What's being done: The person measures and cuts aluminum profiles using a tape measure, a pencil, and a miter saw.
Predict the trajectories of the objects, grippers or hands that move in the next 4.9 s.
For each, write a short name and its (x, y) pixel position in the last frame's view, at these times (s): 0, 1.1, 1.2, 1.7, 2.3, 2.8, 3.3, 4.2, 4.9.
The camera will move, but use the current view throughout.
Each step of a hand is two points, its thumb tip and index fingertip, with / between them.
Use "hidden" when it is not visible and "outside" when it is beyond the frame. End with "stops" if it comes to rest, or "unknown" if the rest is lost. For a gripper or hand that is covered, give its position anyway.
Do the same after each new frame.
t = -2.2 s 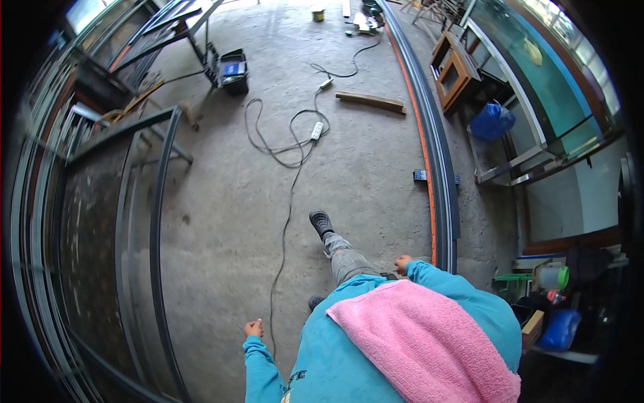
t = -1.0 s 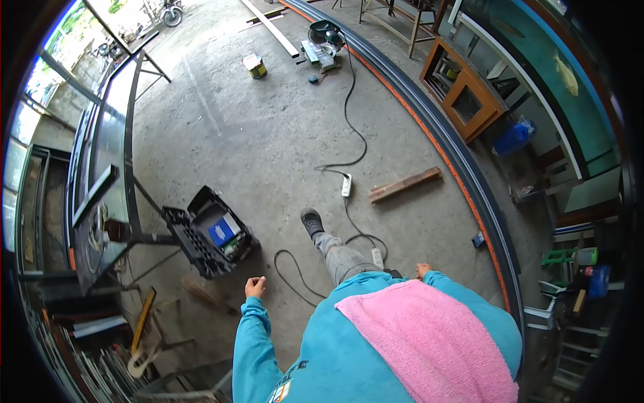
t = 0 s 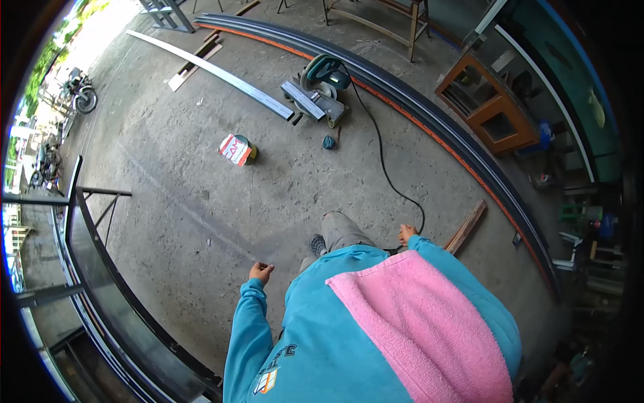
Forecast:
small rectangular aluminum tube offcut: hidden hidden hidden hidden (294, 92) (250, 72) hidden hidden hidden
yellow pencil: (401, 232) (308, 108) (308, 114) hidden hidden (240, 113) hidden hidden hidden
left hand: (273, 266)/(267, 268) (255, 87)/(255, 87) (269, 88)/(269, 88) (314, 106)/(317, 102) (292, 90)/(293, 89) (255, 70)/(256, 75) (248, 87)/(252, 93) (248, 93)/(253, 97) (245, 92)/(250, 94)
right hand: (401, 225)/(400, 230) (306, 106)/(307, 109) (304, 112)/(305, 115) (321, 140)/(336, 140) (307, 144)/(309, 148) (231, 108)/(233, 109) (179, 126)/(185, 115) (180, 128)/(188, 120) (175, 127)/(183, 121)

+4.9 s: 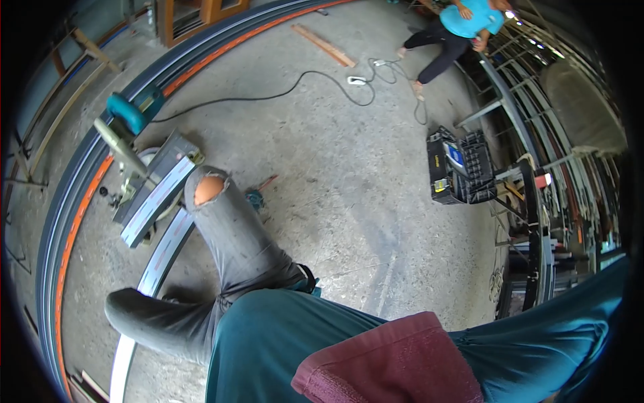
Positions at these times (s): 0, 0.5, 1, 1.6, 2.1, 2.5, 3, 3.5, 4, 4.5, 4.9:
teal and orange tape measure: (255, 198) (255, 198) hidden hidden hidden hidden (256, 163) (206, 214) (219, 219) (226, 224) (221, 236)
small rectangular aluminum tube offcut: hidden hidden hidden (166, 254) (178, 232) (147, 249) (129, 250) (121, 248) (118, 261) (129, 252) (135, 243)
yellow pencil: hidden hidden hidden hidden hidden hidden (135, 186) (130, 215) (131, 224) (132, 235) (132, 229)
left hand: (195, 206)/(209, 179) (152, 252)/(157, 212) unknown
right hand: outside outside (522, 393)/outside (255, 179)/(256, 176) (260, 209)/(263, 196) (226, 156)/(228, 159) (169, 152)/(151, 177) (141, 213)/(139, 216) (141, 217)/(143, 224) (140, 222)/(145, 235) (138, 233)/(137, 240)

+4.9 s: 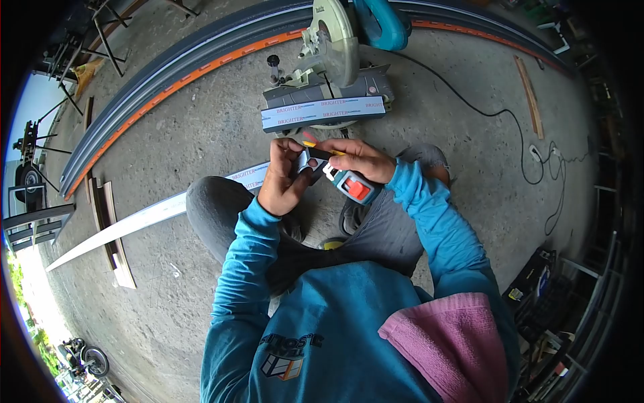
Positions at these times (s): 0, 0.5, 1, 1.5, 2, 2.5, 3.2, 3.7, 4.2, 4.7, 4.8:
teal and orange tape measure: (353, 185) (344, 187) (348, 179) (344, 185) (339, 194) (341, 198) (340, 197) (348, 188) (270, 200) (296, 221) (306, 226)
small rectangular aluminum tube offcut: (313, 163) (319, 154) (318, 164) (327, 154) (290, 158) (321, 158) (317, 163) (296, 156) (228, 184) (245, 295) (224, 326)
yellow pencil: (324, 148) (327, 143) (330, 143) (347, 129) (322, 140) (309, 131) (317, 137) (297, 154) (286, 202) (278, 244) (277, 251)
scrap of protective film: (303, 160) (309, 148) (240, 130) (322, 167) stops
left hand: (308, 173)/(301, 149) (302, 162)/(299, 153) (233, 136)/(234, 134) (304, 169)/(299, 140) (271, 156)/(277, 130) (283, 154)/(284, 137) (323, 196)/(302, 136) (312, 187)/(279, 131) (234, 217)/(227, 190) (245, 299)/(254, 290) (219, 330)/(233, 319)
right hand: (331, 160)/(318, 161) (329, 173)/(331, 167) (332, 187)/(335, 159) (338, 177)/(344, 150) (325, 183)/(320, 151) (325, 181)/(316, 148) (322, 175)/(315, 135) (331, 154)/(326, 152) (246, 181)/(245, 192) (280, 229)/(289, 237) (286, 232)/(295, 239)

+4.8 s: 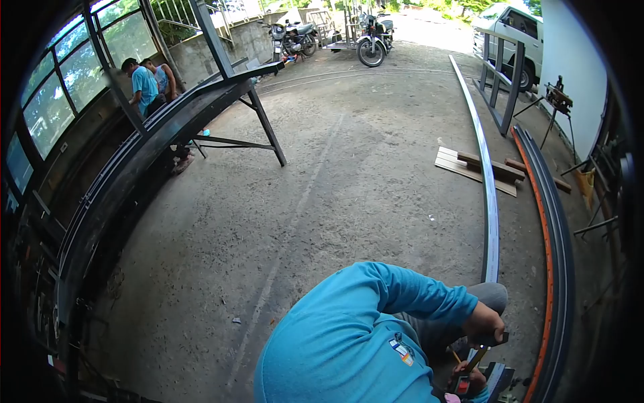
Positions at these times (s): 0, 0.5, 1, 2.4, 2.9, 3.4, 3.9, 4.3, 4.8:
teal and orange tape measure: (462, 384) (490, 391) outside outside stops
small rectangular aluminum tube offcut: (496, 339) (535, 331) (546, 380) (524, 347) (524, 346) (519, 353) stops
yellow pencil: (457, 357) (505, 358) (532, 396) outside outside outside outside stops
left hand: (501, 338)/(494, 345) (549, 321)/(544, 327) (552, 375)/(574, 370) (546, 376)/(553, 380) (545, 375)/(551, 380) (534, 382)/(546, 385) (533, 378)/(545, 386) (531, 379)/(544, 387) (527, 383)/(544, 387)
right hand: (467, 371)/(456, 372) (513, 380)/(499, 379) outside outside stops

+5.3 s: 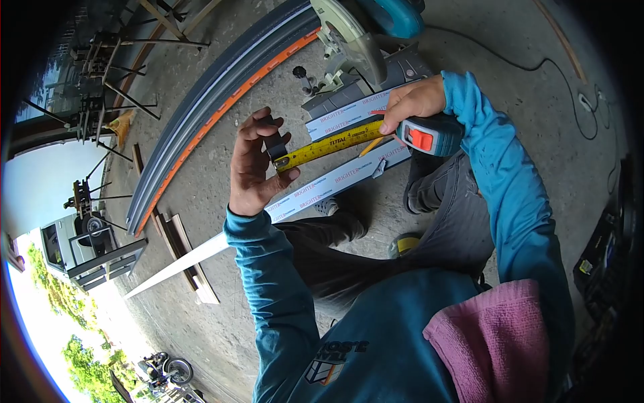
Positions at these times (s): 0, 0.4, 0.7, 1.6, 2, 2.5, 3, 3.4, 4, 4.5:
teal and orange tape measure: (430, 135) (431, 136) (432, 134) (477, 112) (490, 119) hidden hidden hidden (456, 150) (430, 147)
small rectangular aluminum tube offcut: (276, 147) (269, 141) (278, 147) (366, 175) (382, 204) stops
short aluminum profile with printed film: (364, 112) (364, 112) (364, 112) (364, 112) (364, 112) (320, 129) (279, 147) (286, 134) stops
long aluminum profile with printed film: (216, 245) (216, 245) (216, 245) (216, 245) (216, 245) (216, 245) (279, 167) (277, 170) (314, 142) (281, 165)
yellow pencil: (372, 146) (370, 148) (375, 144) (387, 100) (447, 124) (466, 134) (403, 121) (437, 127) (472, 136) (451, 114)
scrap of protective film: (379, 168) (379, 168) (379, 168) (379, 168) (379, 168) (379, 168) (379, 168) (394, 132) (435, 80) (436, 85)
left hand: (296, 175)/(274, 131) (288, 171)/(259, 111) (289, 166)/(264, 116) (368, 198)/(365, 155) (356, 142)/(345, 121) (298, 162)/(286, 138) (269, 187)/(250, 174) (309, 183)/(302, 148) (370, 131)/(366, 106) (441, 124)/(437, 132)
right hand: (382, 130)/(397, 141) (383, 133)/(397, 144) (385, 130)/(401, 140) (453, 87)/(427, 114) (486, 93)/(472, 98) (447, 156)/(458, 141) (397, 142)/(398, 134) (408, 106)/(407, 97) (448, 155)/(460, 139) (436, 136)/(433, 131)

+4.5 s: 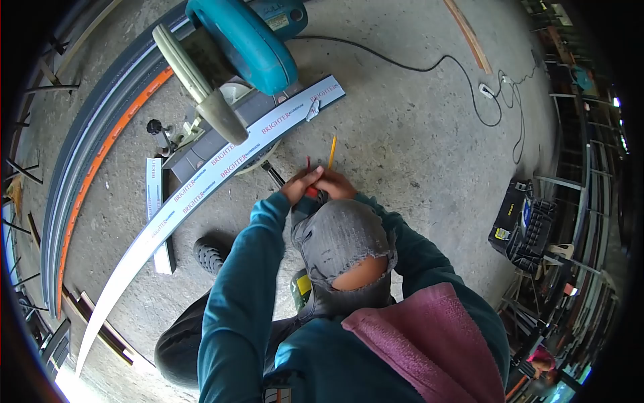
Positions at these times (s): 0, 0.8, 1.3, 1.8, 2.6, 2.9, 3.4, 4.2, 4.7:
teal and orange tape measure: (310, 195) (168, 230) (169, 224) (169, 221) (169, 220) (169, 220) (169, 220) (169, 220) hidden
yellow pencil: (332, 153) (353, 81) (268, 136) (240, 151) (244, 155) (230, 168) (228, 173) (231, 168) (435, 202)
left hand: (320, 170)/(317, 170) (174, 215)/(151, 212) (176, 212)/(153, 211) (177, 209)/(154, 209) unknown
right hand: (315, 184)/(312, 176) (343, 77)/(349, 75) (267, 138)/(260, 142) (230, 153)/(227, 155) (227, 163)/(227, 159) (216, 176)/(216, 171) (214, 179)/(216, 175) (216, 181)/(218, 177) (420, 183)/(409, 182)

